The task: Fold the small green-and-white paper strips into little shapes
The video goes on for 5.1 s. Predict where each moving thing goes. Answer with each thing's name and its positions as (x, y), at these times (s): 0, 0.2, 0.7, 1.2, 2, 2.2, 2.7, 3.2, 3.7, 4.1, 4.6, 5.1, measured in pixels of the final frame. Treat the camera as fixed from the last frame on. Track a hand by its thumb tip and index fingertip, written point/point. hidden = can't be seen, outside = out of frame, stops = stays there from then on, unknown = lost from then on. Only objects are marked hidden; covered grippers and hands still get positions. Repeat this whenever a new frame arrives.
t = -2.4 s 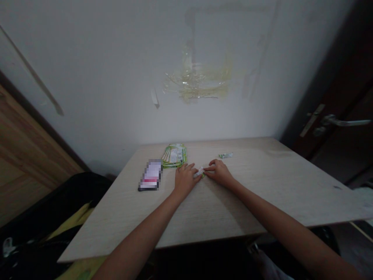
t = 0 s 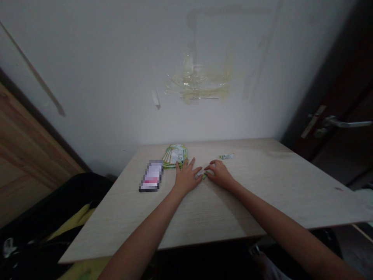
left hand: (203, 175)/(203, 169) (202, 175)/(202, 170) (201, 176)/(198, 176) (200, 176)/(198, 176) (200, 176)/(201, 171) (200, 176)/(201, 169) (200, 176)/(199, 172) stops

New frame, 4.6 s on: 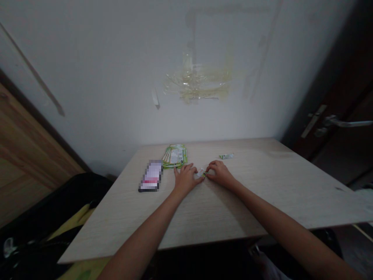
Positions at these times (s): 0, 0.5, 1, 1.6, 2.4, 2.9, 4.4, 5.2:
left hand: (203, 178)/(197, 174) (200, 176)/(197, 173) (198, 175)/(197, 174) (197, 172)/(197, 172) (196, 169)/(195, 167) (198, 172)/(198, 170) (200, 175)/(200, 172) (199, 175)/(202, 169)

